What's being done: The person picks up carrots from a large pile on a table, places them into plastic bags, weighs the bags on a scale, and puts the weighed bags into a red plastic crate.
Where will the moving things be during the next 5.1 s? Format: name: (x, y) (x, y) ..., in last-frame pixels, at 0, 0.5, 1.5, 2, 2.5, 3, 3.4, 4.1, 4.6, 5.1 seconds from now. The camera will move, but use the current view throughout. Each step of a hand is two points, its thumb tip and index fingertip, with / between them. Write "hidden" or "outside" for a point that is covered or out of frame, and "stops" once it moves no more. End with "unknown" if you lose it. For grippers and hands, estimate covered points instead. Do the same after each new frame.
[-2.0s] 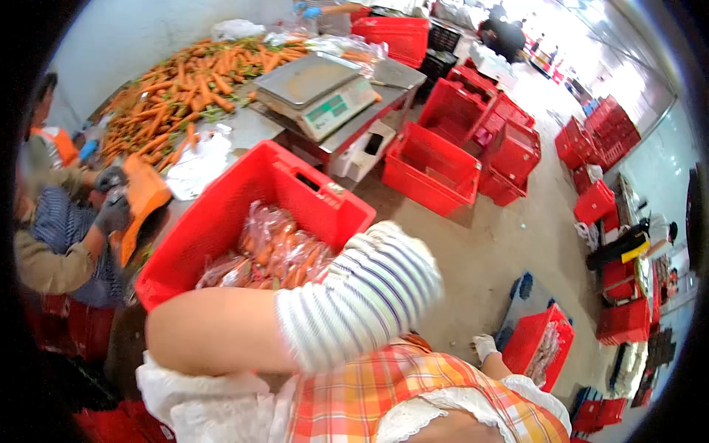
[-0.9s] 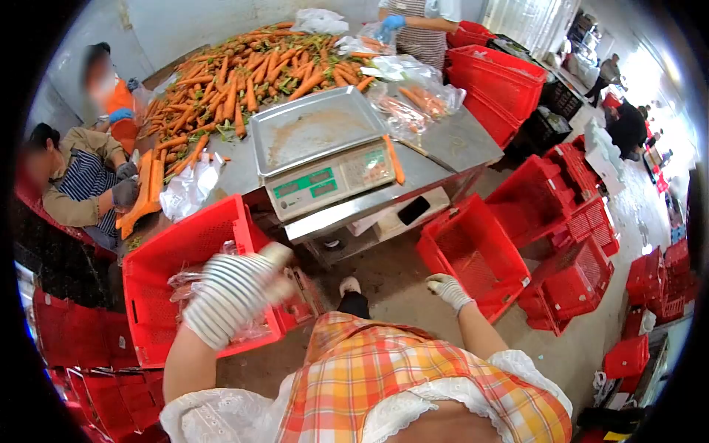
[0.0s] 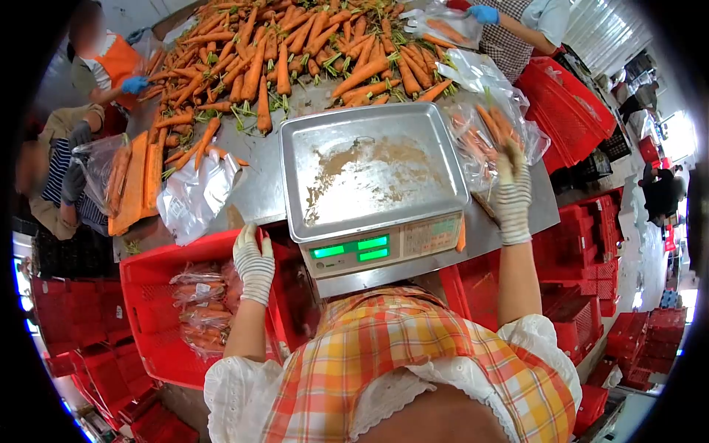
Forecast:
clear plastic bag of carrots: (473, 150) (473, 150) (479, 79) (388, 169) (388, 169) (362, 168) (351, 152) (363, 161) (374, 154) (377, 127)
left hand: (263, 240)/(250, 222) (277, 252)/(252, 229) (250, 222)/(216, 200) (229, 175)/(185, 129) (367, 178)/(362, 142) (286, 238)/(302, 223) (309, 190)/(291, 162) (301, 187)/(277, 136) (327, 166)/(317, 127) (313, 106)/(318, 100)
right hand: (498, 158)/(504, 140) (529, 158)/(543, 148) (505, 77)/(494, 64) (447, 78)/(435, 60) (472, 113)/(455, 101) (404, 174)/(386, 157) (355, 201)/(353, 159) (433, 197)/(419, 155) (425, 129)/(400, 126) (385, 44)/(389, 38)

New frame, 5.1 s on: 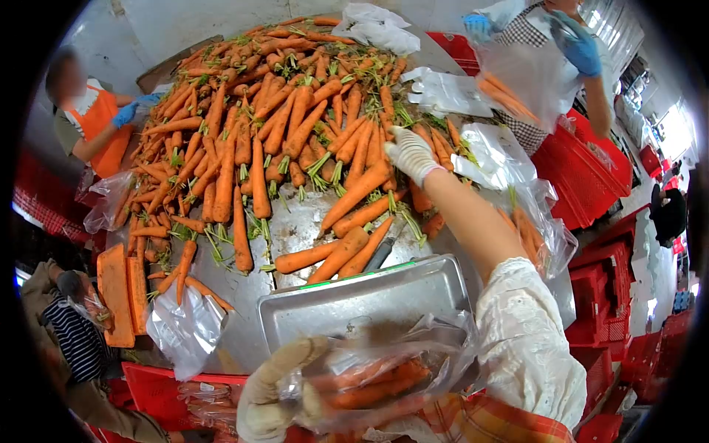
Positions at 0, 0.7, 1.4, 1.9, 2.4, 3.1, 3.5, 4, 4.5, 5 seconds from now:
clear plastic bag of carrots: (374, 380) (375, 376) (386, 375) (374, 379) (383, 376) (379, 371) (379, 371) (379, 371) (379, 371) (341, 380)
large carrot: hidden hidden (346, 138) (346, 138) (346, 138) (334, 163) (308, 190) (272, 240) outside outside
left hand: (287, 412)/(293, 337) (302, 396)/(316, 341) (324, 390)/(333, 347) (325, 394)/(337, 351) (325, 418)/(336, 374) (234, 352)/(242, 326) (184, 290)/(175, 281) (190, 296)/(183, 288) (232, 358)/(250, 331) (297, 436)/(297, 428)
right hand: (387, 145)/(391, 130) (375, 130)/(383, 132) (334, 166)/(321, 150) (328, 166)/(317, 150) (369, 165)/(366, 157) (357, 187)/(352, 180) (344, 111)/(342, 104) (369, 160)/(361, 153) (346, 323)/(319, 286) (380, 429)/(378, 395)

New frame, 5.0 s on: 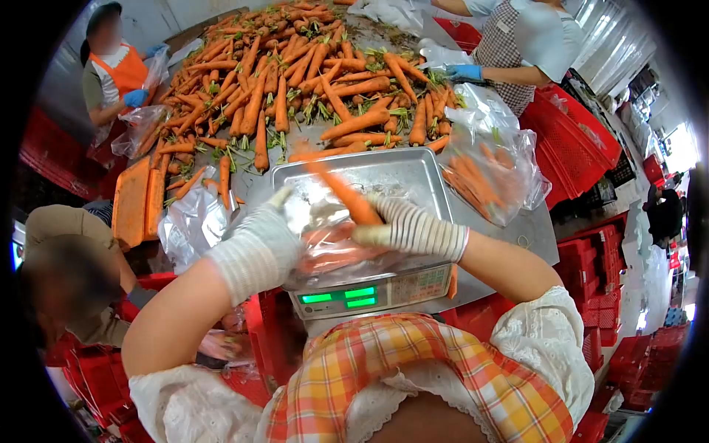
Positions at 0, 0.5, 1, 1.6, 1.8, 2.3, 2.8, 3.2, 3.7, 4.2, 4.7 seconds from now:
clear plastic bag of carrots: (332, 246) (355, 254) (340, 238) (365, 243) (364, 238) (347, 235) (354, 251) (350, 234) (316, 261) (189, 312) (218, 301)
large carrot: (347, 195) (358, 265) (349, 245) (384, 214) (408, 241) hidden hidden hidden hidden hidden hidden
left hand: (286, 253)/(288, 244) (254, 282)/(264, 262) (250, 264)/(260, 246) (289, 283)/(285, 268) (314, 238)/(282, 174) (313, 191)/(321, 174) (337, 268)/(346, 247) (360, 228)/(352, 191) (266, 243)/(267, 226) (181, 304)/(172, 307) (213, 284)/(200, 289)
right hand: (363, 235)/(364, 216) (411, 280)/(412, 241) (375, 259)/(370, 202) (474, 235)/(486, 208) (486, 198)/(485, 200) (381, 283)/(373, 271) (384, 275)/(381, 266) (398, 280)/(401, 284) (317, 266)/(298, 218) (272, 283)/(262, 275) (253, 288)/(244, 280)

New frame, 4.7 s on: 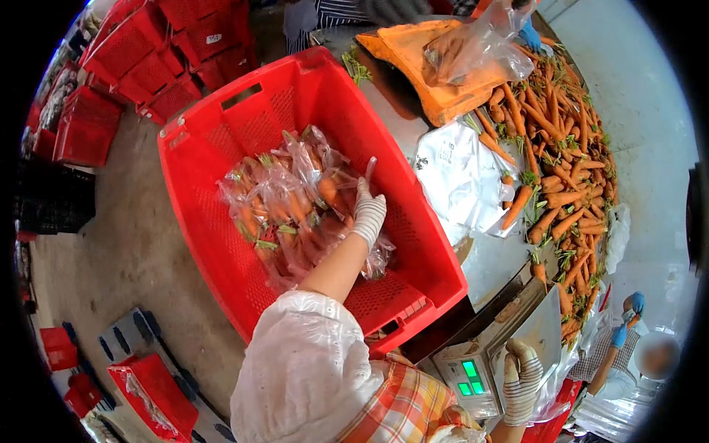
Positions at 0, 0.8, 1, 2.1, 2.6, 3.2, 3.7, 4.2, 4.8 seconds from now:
left hand: (374, 198)/(356, 178) (310, 150)/(279, 145) (291, 149)/(282, 150) (267, 188)/(262, 186) (284, 197)/(277, 193) (268, 203)/(278, 200) (262, 200)/(276, 196) (264, 202)/(274, 198) (346, 195)/(326, 197)
right hand: (511, 359)/(512, 347) (493, 345)/(494, 329) (489, 342)/(489, 327) (480, 339)/(480, 325) (477, 338)/(477, 325) (473, 337)/(472, 323) (471, 339)/(471, 325) (470, 339)/(469, 323) (469, 334)/(468, 319)

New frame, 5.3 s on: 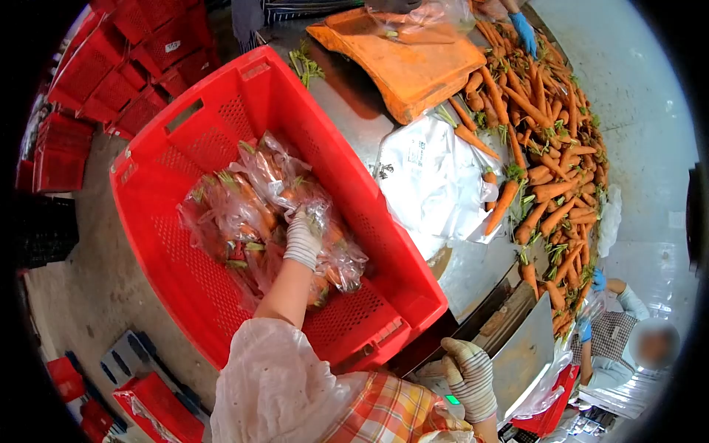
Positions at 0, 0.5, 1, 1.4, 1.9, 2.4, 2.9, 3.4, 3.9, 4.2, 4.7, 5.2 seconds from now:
left hand: (300, 201)/(308, 210) (283, 159)/(262, 154) (283, 188)/(255, 174) (205, 222)/(189, 226) (207, 228)/(204, 229) (234, 224)/(207, 217) (265, 220)/(247, 204) (287, 240)/(267, 222) (336, 260)/(317, 235) (348, 280)/(334, 256) (327, 272)/(307, 248) (477, 313)/(505, 280)
right hand: (448, 361)/(447, 344) (441, 361)/(442, 343) (438, 359)/(436, 342) (432, 364)/(430, 347) (429, 367)/(426, 350) (431, 368)/(429, 350) (434, 364)/(430, 349) (429, 368)/(425, 351) (432, 371)/(429, 353) (435, 380)/(436, 362) (447, 407)/(452, 395) (546, 413)/(562, 414)

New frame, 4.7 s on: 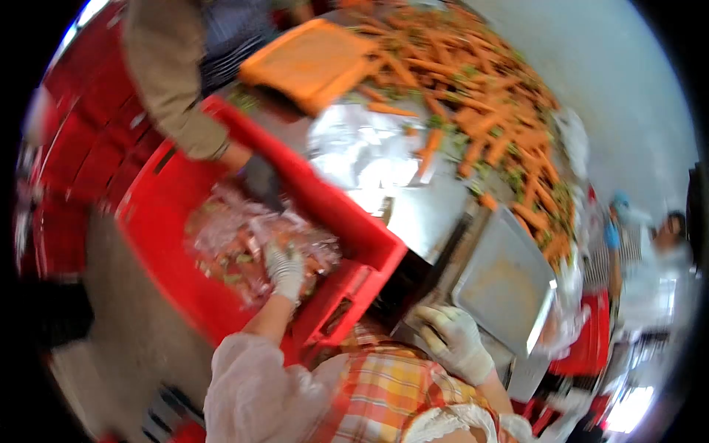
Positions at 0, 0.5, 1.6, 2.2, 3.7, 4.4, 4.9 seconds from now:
clear plastic bag of carrots: (565, 323) (565, 323) (616, 372) (557, 316) (550, 306) (545, 315) (545, 293)
left hand: (297, 248)/(276, 233) (414, 227)/(418, 185) (553, 324)/(566, 261) (554, 269)/(566, 219) (558, 320)/(566, 292) (541, 356)/(564, 306) (560, 303)/(555, 255)
right hand: (425, 329)/(423, 313) (567, 329)/(587, 326) (675, 327)/(669, 314) (619, 342)/(616, 329) (518, 311)/(520, 301) (514, 363)/(525, 330) (494, 327)/(523, 288)

